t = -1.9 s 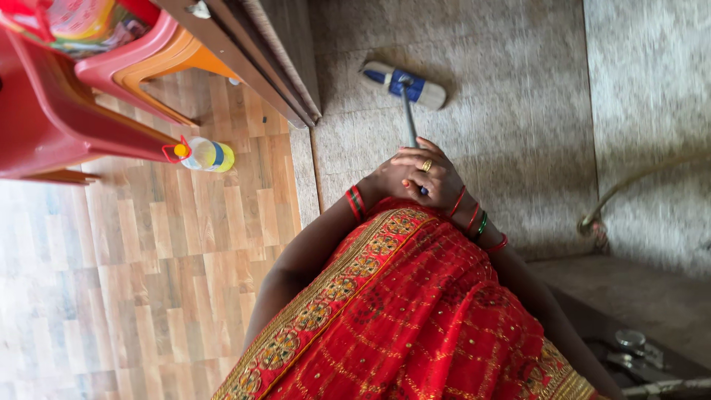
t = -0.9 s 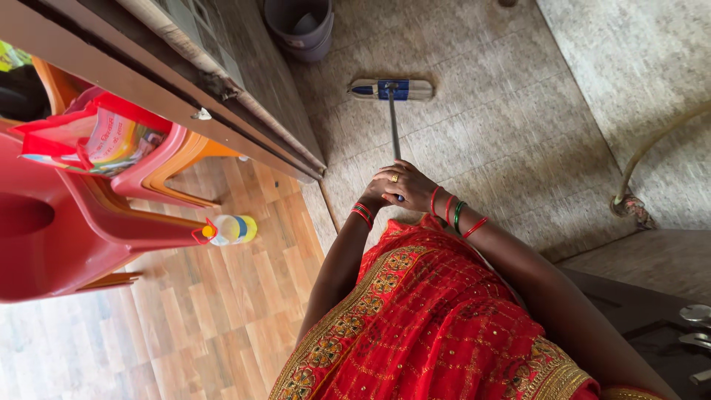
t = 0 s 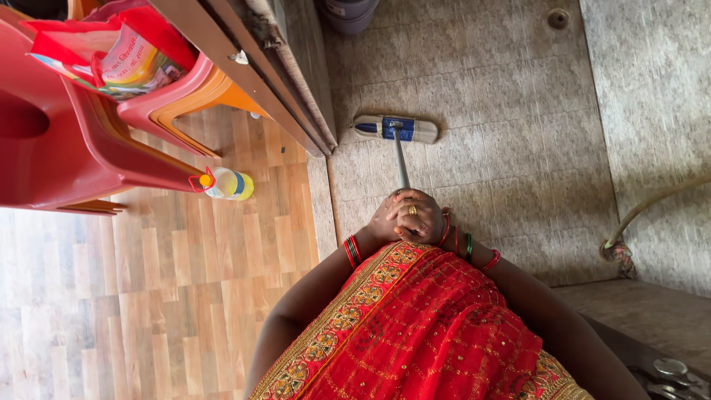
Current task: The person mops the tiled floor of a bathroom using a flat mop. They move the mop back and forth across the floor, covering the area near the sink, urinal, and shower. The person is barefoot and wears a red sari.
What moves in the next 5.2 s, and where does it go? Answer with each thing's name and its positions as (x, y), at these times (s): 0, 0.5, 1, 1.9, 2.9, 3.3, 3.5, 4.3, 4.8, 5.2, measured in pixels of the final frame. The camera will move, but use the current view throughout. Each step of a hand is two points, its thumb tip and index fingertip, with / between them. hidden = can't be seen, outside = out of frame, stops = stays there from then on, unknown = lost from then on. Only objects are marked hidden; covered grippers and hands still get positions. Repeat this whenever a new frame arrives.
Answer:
blue and white flat mop with grey handle: (397, 133) (405, 79) (400, 118) (414, 84) (422, 117) (430, 87) (425, 78) (436, 103) (427, 69) (423, 87)
left hand: (416, 221)/(415, 215) (408, 192)/(412, 165) (406, 213)/(408, 203) (411, 183)/(411, 170) (441, 202)/(437, 197) (450, 181)/(451, 168) (458, 182)/(457, 173) (463, 201)/(462, 188) (453, 188)/(458, 168) (447, 183)/(449, 177)
right hand: (394, 227)/(407, 227) (389, 195)/(399, 196) (394, 226)/(414, 224) (396, 184)/(408, 186) (431, 198)/(440, 197) (436, 186)/(440, 184) (441, 190)/(448, 186) (474, 210)/(481, 200) (440, 197)/(441, 198) (429, 186)/(435, 192)

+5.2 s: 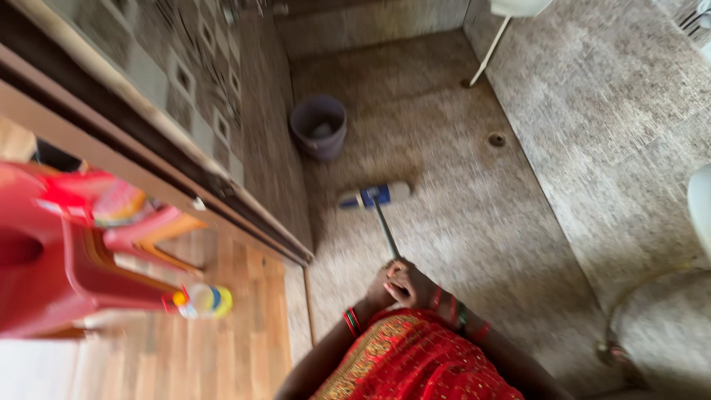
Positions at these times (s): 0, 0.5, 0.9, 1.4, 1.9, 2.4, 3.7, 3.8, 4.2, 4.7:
blue and white flat mop with grey handle: (375, 202) (374, 241) (365, 241) (383, 202) (383, 210) (419, 212) (464, 194) (465, 189) (487, 153) (490, 172)
left hand: (410, 283)/(411, 277) (382, 297)/(384, 295) (374, 292)/(371, 292) (372, 273)/(377, 266) (361, 276)/(370, 262) (383, 249)/(394, 244) (425, 224)/(440, 217) (431, 223)/(446, 216) (441, 217)/(458, 209) (443, 213)/(464, 199)
right hand: (389, 287)/(396, 292) (354, 295)/(359, 297) (337, 305)/(344, 305) (338, 280)/(344, 281) (332, 272)/(334, 273) (351, 262)/(352, 265) (412, 198)/(418, 213) (417, 196)/(422, 211) (411, 206)/(416, 217) (435, 209)/(433, 220)

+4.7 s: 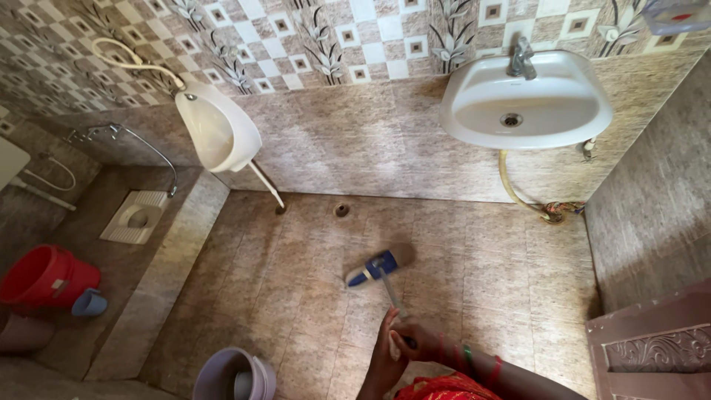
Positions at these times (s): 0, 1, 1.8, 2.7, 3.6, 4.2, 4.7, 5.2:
blue and white flat mop with grey handle: (381, 270) (387, 244) (411, 277) (413, 271) (414, 235) (430, 283) (414, 231) (413, 265)
left hand: (403, 343)/(397, 311) (412, 329)/(411, 311) (414, 349)/(420, 340) (416, 337)/(420, 328) (427, 331)/(435, 318) (453, 364)/(459, 354) (424, 325)/(430, 316) (442, 332)/(441, 311)
right hand: (392, 339)/(402, 345) (395, 342)/(388, 331) (403, 366)/(399, 355) (399, 345)/(400, 338) (413, 335)/(410, 322) (428, 365)/(424, 347) (419, 337)/(422, 323) (397, 335)/(395, 329)

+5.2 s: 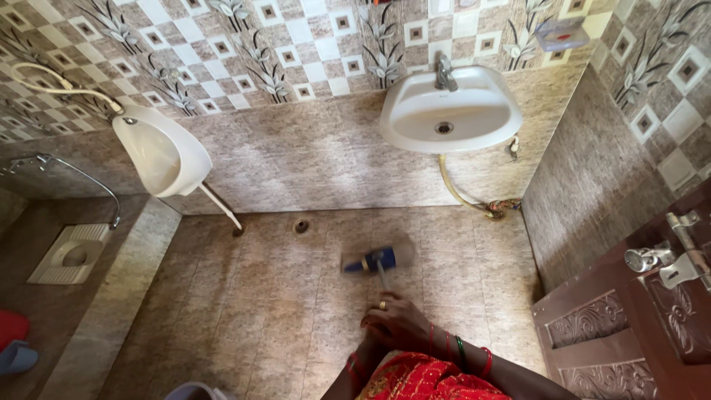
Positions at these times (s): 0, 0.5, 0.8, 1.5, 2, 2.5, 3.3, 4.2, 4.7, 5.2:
blue and white flat mop with grey handle: (379, 262) (378, 267) (365, 231) (365, 266) (346, 236) (362, 270) (340, 242) (332, 262) (329, 263) (344, 286)
left hand: (412, 324)/(410, 305) (408, 322)/(405, 302) (403, 313)/(401, 295) (398, 311)/(396, 291) (391, 305)/(389, 288) (396, 310)/(387, 293) (393, 310)/(390, 295) (392, 319)/(386, 303) (386, 334)/(383, 317) (390, 343)/(385, 328)
right hand: (369, 328)/(367, 323) (381, 342)/(385, 338) (379, 324)/(368, 319) (355, 325)/(353, 324) (367, 309)/(357, 305) (361, 318)/(360, 318) (372, 321)/(363, 317) (363, 325)/(354, 324) (362, 340)/(351, 339) (355, 365)/(357, 361)

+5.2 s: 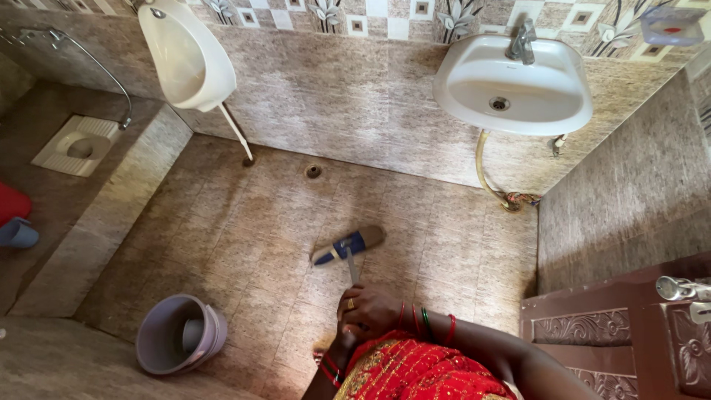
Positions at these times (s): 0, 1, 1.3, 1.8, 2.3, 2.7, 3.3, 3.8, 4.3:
blue and white flat mop with grey handle: (349, 249) (349, 248) (342, 238) (326, 215) (342, 252) (324, 223) (331, 243) (320, 219) (323, 237)
left hand: (381, 313)/(380, 298) (379, 307)/(378, 292) (381, 305)/(378, 288) (376, 295)/(374, 277) (378, 309)/(374, 293) (378, 304)/(375, 287) (367, 307)/(375, 293) (371, 303)/(371, 287) (371, 300)/(367, 282)
right hand: (347, 330)/(349, 326) (352, 317)/(340, 315) (356, 323)/(344, 321) (361, 307)/(344, 302) (359, 323)/(351, 325) (358, 310)/(351, 308) (332, 324)/(330, 319) (338, 316)/(334, 313) (334, 309)/(329, 309)

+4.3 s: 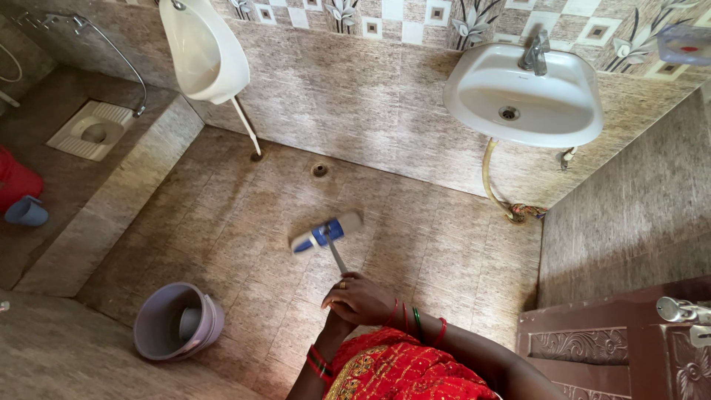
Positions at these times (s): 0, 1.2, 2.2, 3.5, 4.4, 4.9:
blue and white flat mop with grey handle: (328, 236) (322, 241) (306, 230) (304, 259) (297, 220) (284, 228)
left hand: (371, 302)/(368, 284) (362, 299)/(362, 286) (364, 306)/(364, 288) (382, 314)/(378, 301) (383, 268)/(381, 264) (374, 238)/(376, 234)
right hand: (335, 308)/(329, 308) (348, 308)/(335, 312) (345, 317)/(331, 309) (365, 330)/(347, 328) (366, 268)/(355, 270) (353, 237)/(342, 243)

